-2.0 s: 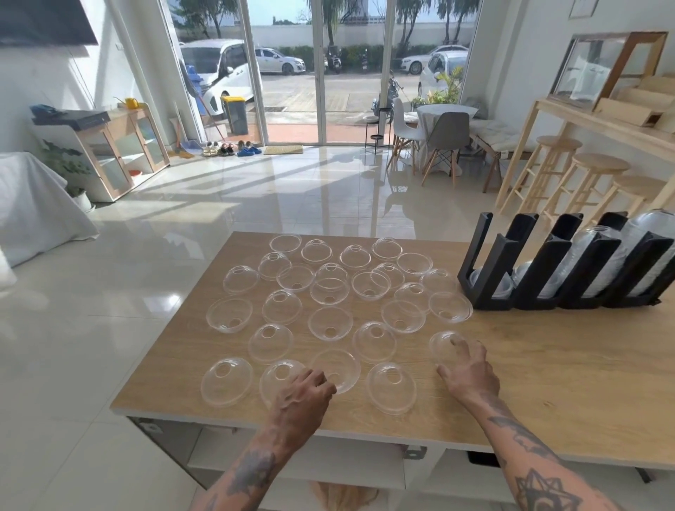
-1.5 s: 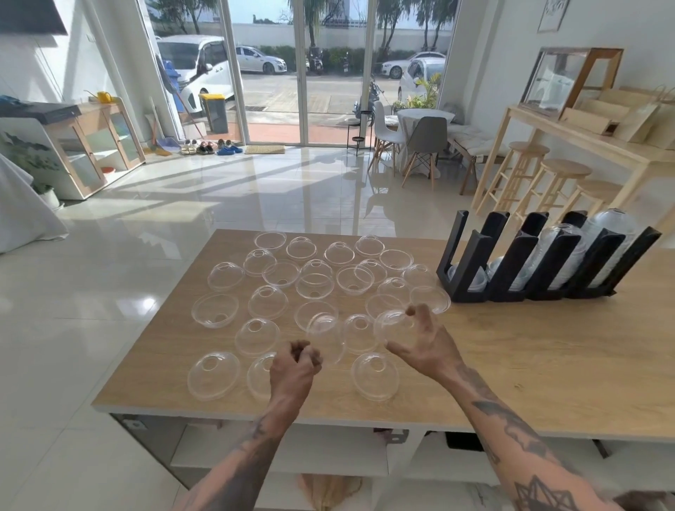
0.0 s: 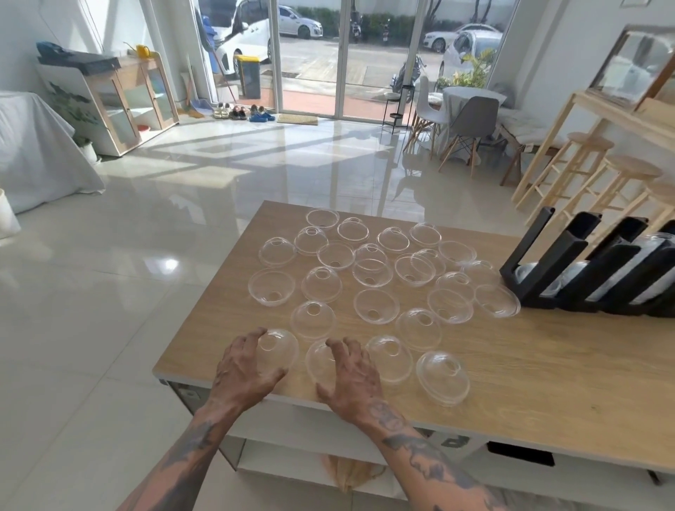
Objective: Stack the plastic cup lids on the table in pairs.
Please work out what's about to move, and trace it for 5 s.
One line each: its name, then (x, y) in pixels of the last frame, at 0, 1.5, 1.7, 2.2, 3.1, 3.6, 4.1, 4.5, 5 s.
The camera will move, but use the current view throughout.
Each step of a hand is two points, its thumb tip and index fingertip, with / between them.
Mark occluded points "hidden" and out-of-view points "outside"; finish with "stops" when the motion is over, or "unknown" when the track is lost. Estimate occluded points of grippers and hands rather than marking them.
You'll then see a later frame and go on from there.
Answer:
clear plastic dome lid: (274, 350) (390, 360) (390, 360) (390, 360) (390, 360) hidden hidden hidden hidden
clear plastic dome lid: (328, 360) (443, 379) (443, 379) (443, 379) (443, 379) hidden hidden hidden hidden
clear plastic dome lid: (376, 307) (376, 307) (376, 307) (376, 302) (393, 325) (395, 358) (398, 362) stops
clear plastic dome lid: (419, 329) (419, 329) (419, 329) (413, 325) (451, 344) (446, 374) stops
clear plastic dome lid: (497, 301) (497, 301) (497, 301) (497, 301) (497, 301) (497, 301) (497, 301) (494, 299) (518, 307)
left hand: (287, 370)/(263, 328) (370, 331)/(376, 306) (369, 332)/(381, 305) (370, 316)/(376, 310) (370, 333)/(376, 330) (367, 345)/(374, 345) (444, 323)/(445, 310) (447, 324)/(448, 317) (438, 303)/(442, 299)
right hand: (317, 383)/(328, 342) (433, 334)/(446, 308) (419, 338)/(427, 301) (410, 339)/(414, 306) (447, 368)/(460, 325) (439, 381)/(455, 349) (506, 320)/(511, 309) (505, 316)/(499, 308) (519, 305)/(512, 302)

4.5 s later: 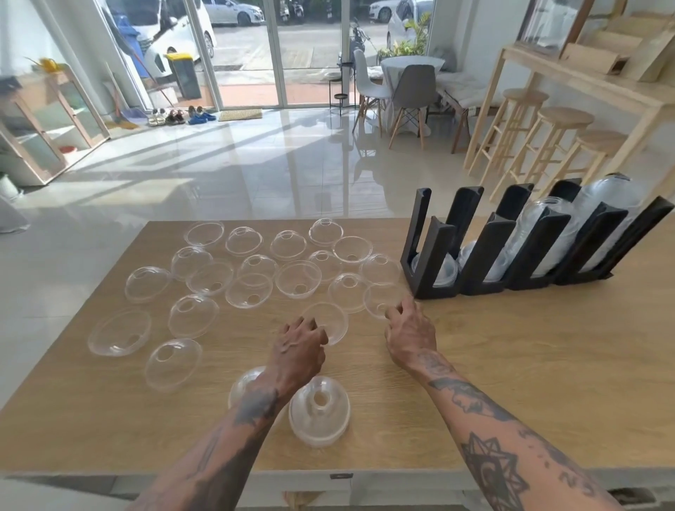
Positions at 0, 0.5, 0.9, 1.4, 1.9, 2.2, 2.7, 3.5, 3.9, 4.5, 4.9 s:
clear plastic dome lid: (324, 322) (300, 325) (250, 367) (256, 377) (253, 381) (253, 381) (253, 381) (253, 381) hidden hidden hidden
clear plastic dome lid: (384, 300) (388, 314) (331, 364) (318, 400) (312, 379) (312, 379) (312, 379) (312, 379) hidden hidden hidden
clear plastic dome lid: (119, 333) (119, 333) (119, 333) (119, 333) (119, 333) (119, 333) (101, 336) (226, 339) (248, 366) (261, 373) (261, 373)
clear plastic dome lid: (173, 363) (173, 363) (173, 363) (173, 363) (173, 363) (173, 363) (165, 368) (304, 364) (312, 381) stops
left hand: (322, 342)/(327, 333) (287, 329)/(295, 322) (214, 358)/(235, 347) (274, 381)/(249, 351) (177, 343)/(183, 339) (111, 353)/(109, 331) (96, 353)/(104, 346) (195, 351)/(202, 359) (217, 375)/(225, 374) (181, 319)/(176, 308) (193, 329)/(185, 307)
right hand: (390, 320)/(387, 310) (380, 314)/(377, 311) (303, 377)/(352, 338) (289, 417)/(338, 370) (269, 359)/(313, 311) (177, 353)/(202, 310) (140, 394)/(165, 347) (277, 401)/(315, 350) (293, 405)/(329, 358) (261, 319)/(281, 300) (240, 309)/(245, 299)

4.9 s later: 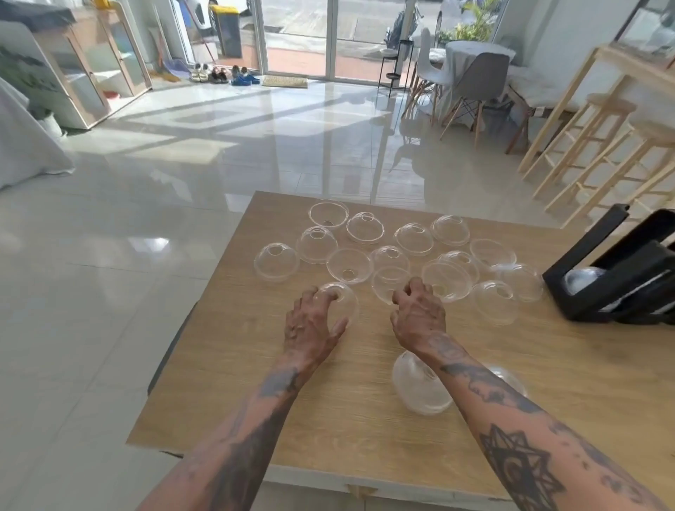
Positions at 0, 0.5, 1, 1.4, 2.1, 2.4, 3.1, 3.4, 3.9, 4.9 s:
clear plastic dome lid: (336, 303) (342, 298) (436, 349) (424, 371) (421, 375) (421, 375) (421, 375) hidden hidden hidden
clear plastic dome lid: (392, 286) (455, 295) (520, 372) (493, 393) (492, 396) (492, 396) (492, 396) hidden hidden hidden
clear plastic dome lid: (446, 280) (446, 280) (446, 280) (446, 280) (446, 280) (439, 289) (449, 300) (427, 351) (425, 365) (425, 365)
clear plastic dome lid: (495, 301) (495, 301) (495, 301) (495, 301) (495, 301) (496, 300) (521, 328) (504, 384) (496, 391) (496, 391)
clear plastic dome lid: (458, 268) (458, 268) (458, 268) (458, 268) (458, 268) (458, 268) (458, 268) (458, 268) (458, 268) (461, 295)
clear plastic dome lid: (521, 281) (521, 281) (521, 281) (521, 281) (521, 281) (521, 281) (521, 281) (521, 281) (521, 281) (528, 299)
left hand: (344, 321)/(334, 296) (362, 331)/(344, 314) (465, 391)/(439, 323) (471, 384)/(433, 329) (457, 305)/(456, 288) (443, 300)/(443, 297) (428, 306)/(435, 304) (400, 350)/(410, 354) (409, 319)/(402, 312) (481, 305)/(464, 288)
right hand: (395, 306)/(395, 296) (454, 303)/(451, 299) (528, 403)/(541, 348) (507, 396)/(516, 354) (505, 307)/(508, 284) (501, 312)/(501, 297) (519, 350)/(548, 309) (508, 403)/(524, 357) (513, 337)/(533, 316) (526, 309)/(540, 308)

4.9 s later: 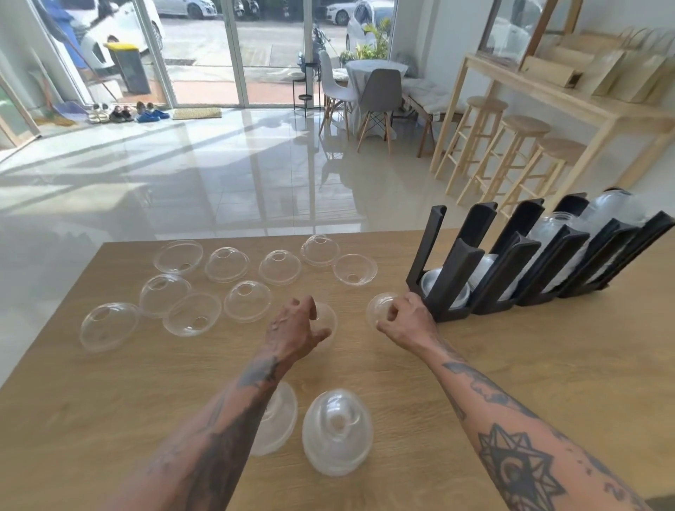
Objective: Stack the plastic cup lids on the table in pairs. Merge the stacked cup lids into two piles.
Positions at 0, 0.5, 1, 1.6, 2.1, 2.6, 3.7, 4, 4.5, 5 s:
clear plastic dome lid: (319, 320) (269, 353) (271, 412) (241, 420) (241, 420) (241, 420) hidden hidden hidden hidden
clear plastic dome lid: (384, 311) (357, 354) (325, 423) (322, 426) (322, 426) (322, 426) hidden hidden hidden hidden
clear plastic dome lid: (280, 267) (280, 267) (280, 267) (280, 267) (280, 267) (286, 271) (242, 416) stops
clear plastic dome lid: (354, 270) (354, 270) (354, 270) (354, 270) (354, 270) (352, 272) (317, 420) (321, 426) stops
left hand: (330, 329)/(312, 314) (282, 380)/(264, 320) (277, 461)/(272, 382) (263, 376)/(250, 341) (279, 270)/(273, 255) (291, 282)/(280, 264) (261, 439)/(257, 372) (263, 408)/(253, 362) (249, 315)/(235, 294) (262, 319)/(245, 307)
right hand: (377, 323)/(389, 320) (344, 377)/(373, 331) (300, 466)/(318, 392) (280, 403)/(321, 344) (348, 286)/(353, 271) (355, 282)/(356, 282) (289, 457)/(328, 388) (284, 435)/(331, 370) (308, 274)/(322, 256) (312, 264)/(320, 241)

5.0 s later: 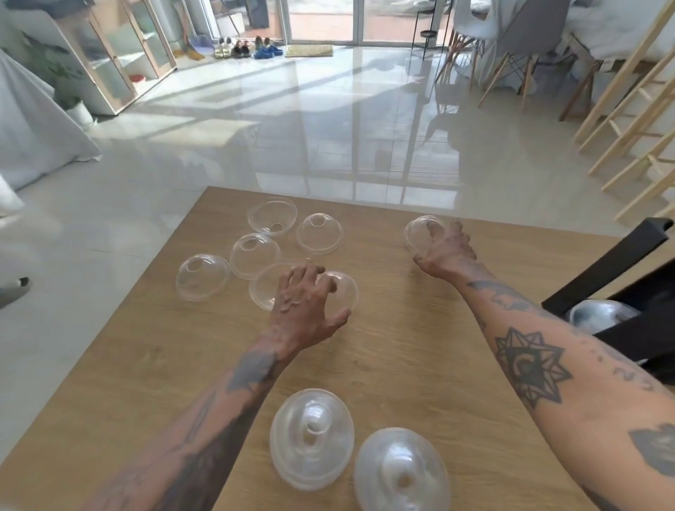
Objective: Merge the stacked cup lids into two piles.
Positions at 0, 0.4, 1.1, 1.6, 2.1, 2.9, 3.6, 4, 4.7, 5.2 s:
clear plastic dome lid: (335, 294) (341, 297) (319, 410) (323, 421) (323, 421) (323, 421) (323, 421) hidden hidden hidden
clear plastic dome lid: (425, 235) (430, 261) outside outside outside outside outside outside hidden hidden
clear plastic dome lid: (201, 276) (201, 276) (201, 276) (201, 276) (201, 276) (196, 294) (337, 396) (331, 409) (327, 380) (323, 378)
clear plastic dome lid: (270, 287) (270, 287) (270, 287) (270, 287) (270, 287) (256, 292) (447, 447) outside (397, 407) (380, 373)
left hand: (348, 311)/(331, 292) (353, 318)/(334, 303) (324, 476)/(303, 408) (256, 363)/(251, 343) (176, 305)/(171, 284) (197, 314)/(178, 270) (349, 465)/(338, 375) (347, 475)/(326, 392) (350, 454)/(312, 357) (253, 270)/(241, 233)
right hand: (416, 253)/(431, 224) (423, 274)/(440, 257) outside/(420, 419) (341, 385)/(363, 353) (264, 313)/(263, 289) (252, 296)/(259, 294) (411, 505)/(467, 425) outside (394, 432)/(439, 392) (309, 247)/(327, 221)

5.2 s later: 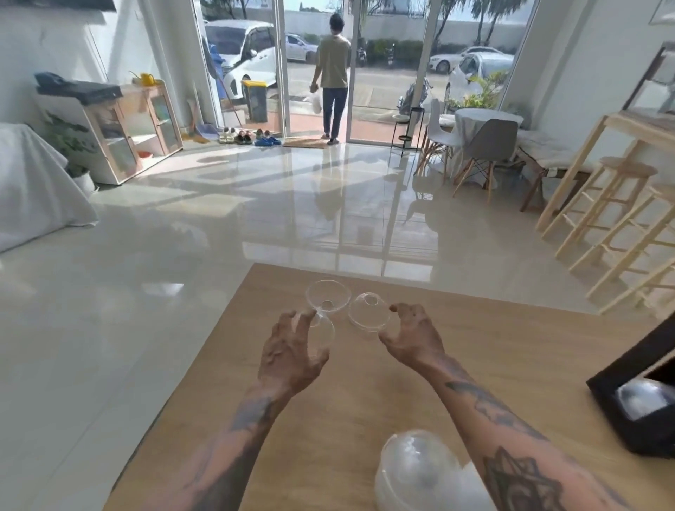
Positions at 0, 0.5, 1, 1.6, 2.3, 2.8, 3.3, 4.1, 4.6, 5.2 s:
clear plastic dome lid: (470, 458) (444, 422) (425, 394) (425, 394) (425, 394) (425, 394) (425, 394) (426, 394) (539, 404) (528, 487)
clear plastic dome lid: (315, 332) (307, 350) (401, 404) (423, 481) (423, 481) (423, 481) hidden hidden hidden hidden
clear plastic dome lid: (369, 311) (381, 318) (504, 386) (508, 500) (452, 396) (426, 347) (426, 347) (417, 341) (424, 367) (450, 468)
clear plastic dome lid: (328, 295) (328, 295) (328, 295) (328, 295) (350, 325) (372, 354) (414, 468) (407, 477) stops
left hand: (328, 349)/(314, 312) (324, 365)/(304, 349) (434, 438)/(398, 365) (439, 429)/(408, 386) (331, 330)/(336, 316) (368, 349)/(368, 322) (451, 463)/(400, 432) (401, 353)/(405, 347) (409, 351)/(408, 318) (462, 497)/(426, 412)
right hand: (379, 326)/(390, 301) (371, 328)/(382, 318) (508, 414)/(536, 387) outside/(504, 430) (470, 474)/(472, 407) (468, 490)/(482, 414) outside/(497, 438) (437, 412)/(432, 408) (556, 419)/(568, 362) (526, 496)/(540, 448)

